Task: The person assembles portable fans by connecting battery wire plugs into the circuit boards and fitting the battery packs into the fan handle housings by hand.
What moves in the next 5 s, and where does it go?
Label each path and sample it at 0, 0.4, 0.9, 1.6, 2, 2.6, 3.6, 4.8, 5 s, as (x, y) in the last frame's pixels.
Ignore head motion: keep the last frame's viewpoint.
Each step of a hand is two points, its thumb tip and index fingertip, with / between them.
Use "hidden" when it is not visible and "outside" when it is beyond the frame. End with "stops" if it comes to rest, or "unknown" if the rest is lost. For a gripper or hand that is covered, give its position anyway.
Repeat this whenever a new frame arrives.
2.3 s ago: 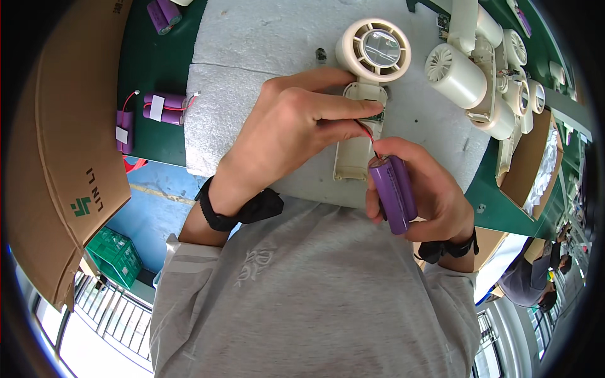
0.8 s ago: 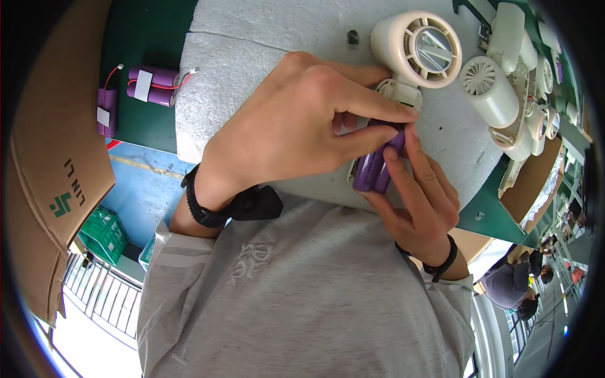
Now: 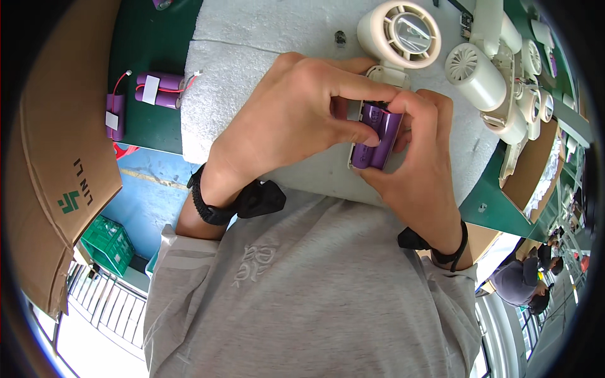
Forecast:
cream handheld fan body: (391, 68) (382, 84) hidden hidden hidden hidden hidden hidden hidden
purple battery pack: (376, 137) (367, 146) hidden hidden hidden hidden hidden hidden hidden
cream handheld fan body: hidden outside outside outside outside (368, 46) (378, 60) (372, 60) (372, 58)
purple battery pack: (160, 90) (160, 90) (151, 89) (445, 153) (430, 143) (460, 143) (415, 175) (399, 125) (401, 125)
left hand: (358, 137)/(389, 93) (359, 145)/(387, 105) (225, 92)/(212, 64) outside outside (301, 9)/outside (346, 106)/(359, 76) (330, 112)/(361, 100) (338, 106)/(368, 89)
right hand: (364, 158)/(390, 93) (362, 175)/(372, 128) (400, 80)/(399, 29) (393, 137)/(406, 136) (390, 132)/(401, 132) (409, 132)/(412, 102) (401, 164)/(391, 141) (371, 110)/(370, 99) (370, 106)/(374, 96)

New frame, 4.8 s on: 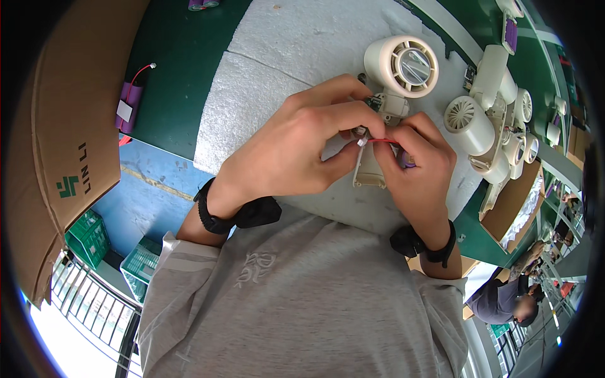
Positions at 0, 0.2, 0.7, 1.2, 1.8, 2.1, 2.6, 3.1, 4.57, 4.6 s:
purple battery pack: (405, 158) (406, 157) (439, 166) (419, 160) (420, 162) (420, 164) (409, 145) (415, 144) (423, 154) (423, 153)
left hand: (344, 138)/(375, 131) (352, 133)/(383, 123) (361, 141)/(378, 123) (365, 141)/(379, 122) (355, 139)/(379, 103) (354, 140)/(377, 109) (356, 130)/(385, 102) (357, 127)/(381, 112) (365, 136)/(388, 102) (365, 135)/(388, 102)
right hand: (378, 140)/(380, 131) (378, 136)/(383, 129) (404, 142)/(401, 131) (383, 139)/(385, 123) (382, 142)/(385, 134) (383, 143)/(388, 138) (379, 130)/(397, 101) (386, 135)/(397, 101) (388, 131)/(400, 114) (388, 130)/(400, 114)

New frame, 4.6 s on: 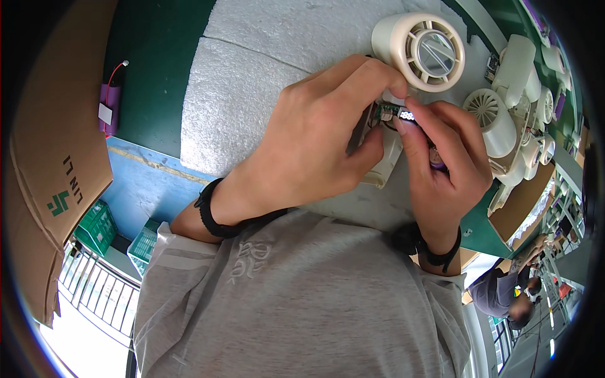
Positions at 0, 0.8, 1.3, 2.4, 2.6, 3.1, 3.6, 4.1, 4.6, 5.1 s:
cream handheld fan body: (405, 92) (407, 92) (399, 82) (386, 89) (384, 78) (386, 76) (390, 83) (395, 87) stops
purple battery pack: (438, 159) (434, 155) (430, 177) (420, 156) (418, 150) (426, 155) (408, 207) (403, 202) (384, 171) (386, 163)
left hand: (370, 127)/(399, 91) (365, 114)/(404, 101) (362, 115)/(406, 110) (357, 115)/(387, 101) (358, 113)/(387, 99) (366, 116)/(399, 104) (365, 129)/(400, 108) (387, 133)/(404, 116) (384, 135)/(405, 117) (376, 136)/(404, 115)
right hand: (398, 122)/(413, 106) (402, 116)/(416, 96) (421, 173)/(430, 128) (417, 164)/(423, 162) (415, 156)/(425, 154) (523, 216)/(542, 203) (407, 219)/(405, 138) (390, 218)/(410, 160) (376, 192)/(391, 152) (384, 188)/(397, 167)

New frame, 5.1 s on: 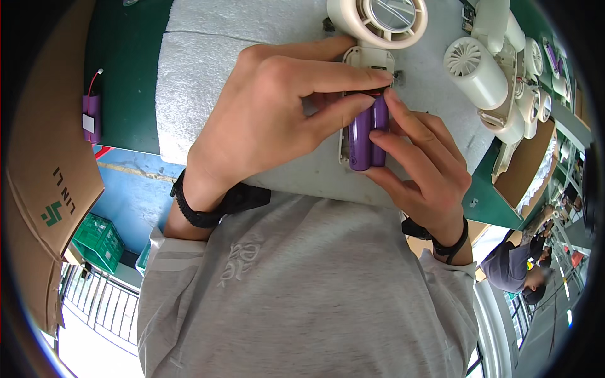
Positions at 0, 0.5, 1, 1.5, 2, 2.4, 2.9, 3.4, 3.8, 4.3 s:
purple battery pack: outside outside outside outside outside outside (420, 86) (356, 122) (363, 125) (440, 77)
left hand: (351, 103)/(376, 75) (344, 122)/(375, 77) (345, 113)/(375, 64) (284, 134)/(282, 36) unknown
right hand: (372, 160)/(380, 134) (361, 153)/(369, 92) (356, 155)/(361, 94) (351, 140)/(344, 65) (268, 186)/(253, 125) (309, 143)/(301, 99) (384, 78)/(368, 43) (339, 125)/(331, 88) (339, 135)/(329, 99) (409, 51)/(397, 59)

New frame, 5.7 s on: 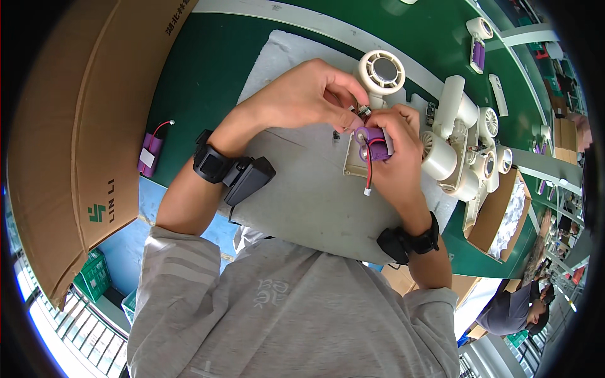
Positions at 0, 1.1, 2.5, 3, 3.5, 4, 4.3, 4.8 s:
cream handheld fan body: (374, 98) (372, 98) (369, 106) (370, 105) (371, 104) (369, 104) (369, 105) (366, 109)
purple battery pack: (372, 144) (367, 148) (392, 150) (390, 148) (387, 135) (390, 135) (390, 135) (392, 145)
left hand: (351, 128)/(364, 109) (340, 125)/(357, 123) (345, 122)/(362, 109) (340, 119)/(365, 100) (340, 113)/(370, 98) (347, 115)/(362, 103) (350, 117)/(361, 105) (345, 122)/(364, 108)
right hand: (365, 137)/(370, 125) (361, 140)/(363, 127) (364, 130)/(366, 122) (361, 128)/(362, 123) (360, 116)/(378, 99) (360, 118)/(377, 96) (362, 119)/(376, 96) (366, 128)/(374, 110)

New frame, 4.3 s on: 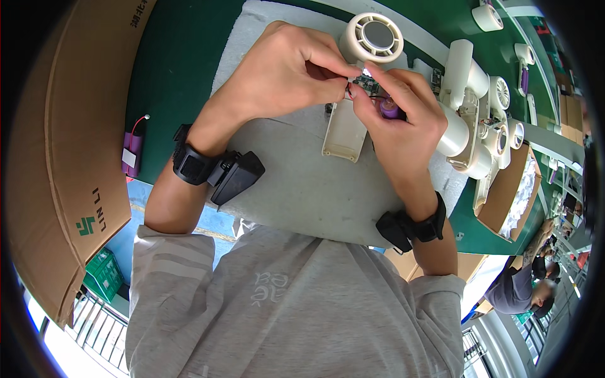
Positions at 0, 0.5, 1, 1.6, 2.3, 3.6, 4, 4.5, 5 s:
purple battery pack: (390, 108) (394, 118) (393, 115) (397, 110) (388, 142) (390, 130) (379, 129) (398, 139) (381, 159)
left hand: (341, 89)/(353, 74) (336, 94)/(358, 77) (334, 88)/(361, 76) (332, 85)/(363, 78) (341, 100)/(367, 89) (343, 102)/(368, 92) (338, 101)/(363, 90) (348, 100)/(371, 90) (341, 100)/(365, 91)
right hand: (356, 90)/(370, 63) (362, 100)/(369, 79) (364, 94)/(369, 76) (366, 92)/(380, 73) (398, 140)/(409, 120) (392, 139)/(401, 138) (388, 143)/(396, 138) (521, 196)/(530, 189) (386, 165)/(387, 109)

